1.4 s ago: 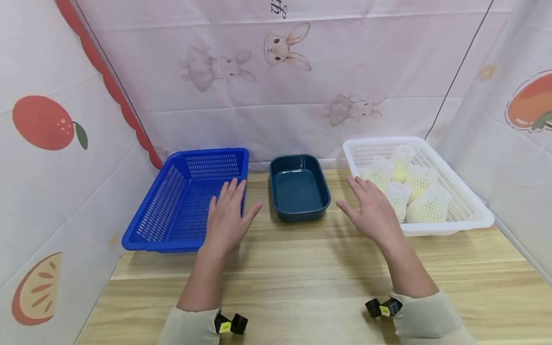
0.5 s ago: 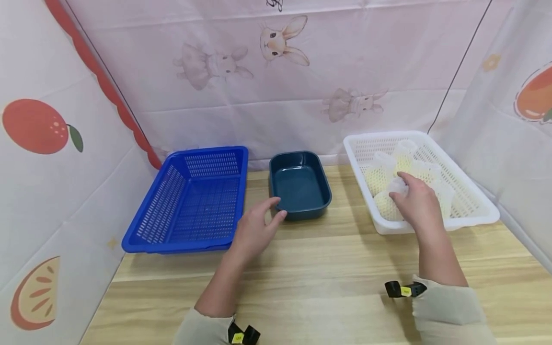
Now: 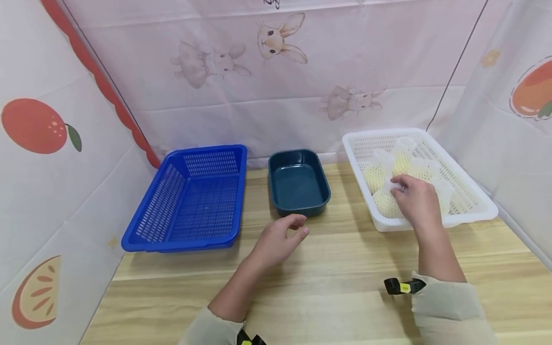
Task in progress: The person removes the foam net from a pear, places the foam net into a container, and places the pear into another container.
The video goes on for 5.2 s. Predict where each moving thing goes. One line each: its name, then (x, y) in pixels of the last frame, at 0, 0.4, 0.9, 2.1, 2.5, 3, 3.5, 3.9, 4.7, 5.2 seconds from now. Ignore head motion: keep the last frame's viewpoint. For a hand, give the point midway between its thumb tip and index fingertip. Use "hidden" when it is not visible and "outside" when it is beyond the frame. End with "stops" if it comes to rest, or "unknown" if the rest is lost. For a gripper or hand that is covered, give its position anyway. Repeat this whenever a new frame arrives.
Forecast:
yellow pear: (387, 203) (388, 203) (391, 192) (329, 233) (317, 247) stops
white foam net: (389, 198) (390, 197) (393, 186) (328, 226) (316, 240) (315, 242) (315, 242) (316, 240) stops
right hand: (388, 186) (391, 181) (405, 167) (322, 210) (305, 221) (304, 223) (310, 220) (315, 224) (317, 224) (313, 227)

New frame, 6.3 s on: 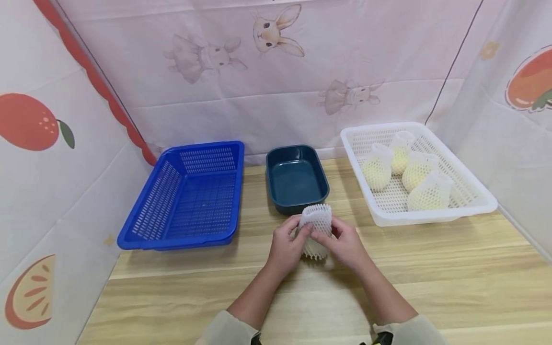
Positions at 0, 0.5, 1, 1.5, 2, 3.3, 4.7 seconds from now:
white foam net: (316, 229) (317, 227) (317, 226) (317, 224) (316, 219) (311, 212) (290, 199)
left hand: (308, 221) (311, 219) (311, 218) (312, 216) (312, 215) (308, 210) (288, 199)
right hand: (311, 225) (312, 224) (311, 224) (309, 225) (309, 222) (304, 220) (291, 212)

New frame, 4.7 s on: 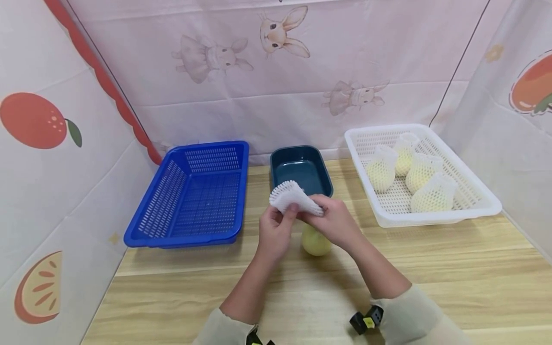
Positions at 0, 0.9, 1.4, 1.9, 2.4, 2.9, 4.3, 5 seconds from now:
white foam net: (295, 199) (298, 193) (300, 186) (305, 182) (303, 188) (302, 193) stops
left hand: (293, 199) (280, 196) (275, 195) (277, 192) (299, 201) (300, 208) (320, 223) (320, 223)
right hand: (295, 212) (308, 190) (314, 179) (317, 176) (307, 182) (302, 185) (305, 200) (303, 196)

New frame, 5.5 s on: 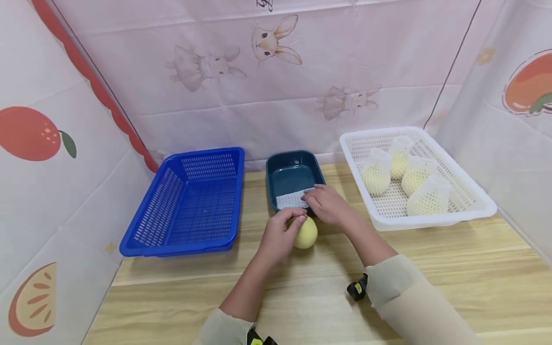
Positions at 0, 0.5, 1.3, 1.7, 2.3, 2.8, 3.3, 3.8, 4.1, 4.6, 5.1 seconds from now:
yellow pear: (304, 233) (294, 226) (290, 220) (287, 217) (287, 210) (285, 209) (277, 209) (230, 199) (208, 206) (216, 223) (218, 227)
left hand: (303, 216) (290, 208) (285, 203) (285, 198) (288, 198) (286, 197) (281, 200) (234, 189) (211, 197) (220, 221) (223, 226)
right hand: (301, 197) (291, 198) (280, 217) (279, 215) (281, 208) (282, 208) (277, 210) (291, 211) stops

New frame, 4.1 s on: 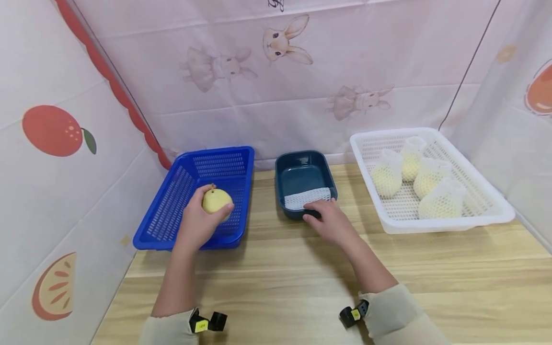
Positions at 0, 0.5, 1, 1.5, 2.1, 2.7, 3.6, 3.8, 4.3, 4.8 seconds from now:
yellow pear: (217, 203) (225, 221) (227, 224) (227, 226) (224, 230) stops
left hand: (220, 195) (229, 219) (231, 223) (232, 224) (236, 211) (295, 205) (300, 211) stops
right hand: (300, 212) (300, 212) (300, 212) (300, 213) (300, 213) (301, 211) (384, 184) (423, 175) (452, 180) (443, 187)

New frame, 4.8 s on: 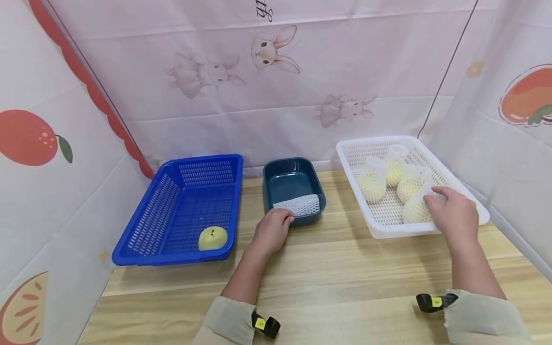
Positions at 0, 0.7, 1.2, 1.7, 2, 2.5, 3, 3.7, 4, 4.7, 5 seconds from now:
pear wrapped in foam net: (421, 208) (419, 207) (419, 207) (415, 205) (410, 196) (387, 197) (345, 218) (314, 241) (311, 243) stops
left hand: (290, 217) (290, 217) (290, 217) (290, 216) (289, 215) (292, 212) (304, 216) (312, 232) (307, 237) stops
right hand: (425, 190) (427, 196) (425, 197) (422, 192) (417, 184) (393, 184) (343, 206) (308, 228) (305, 232) (303, 234) (308, 236)

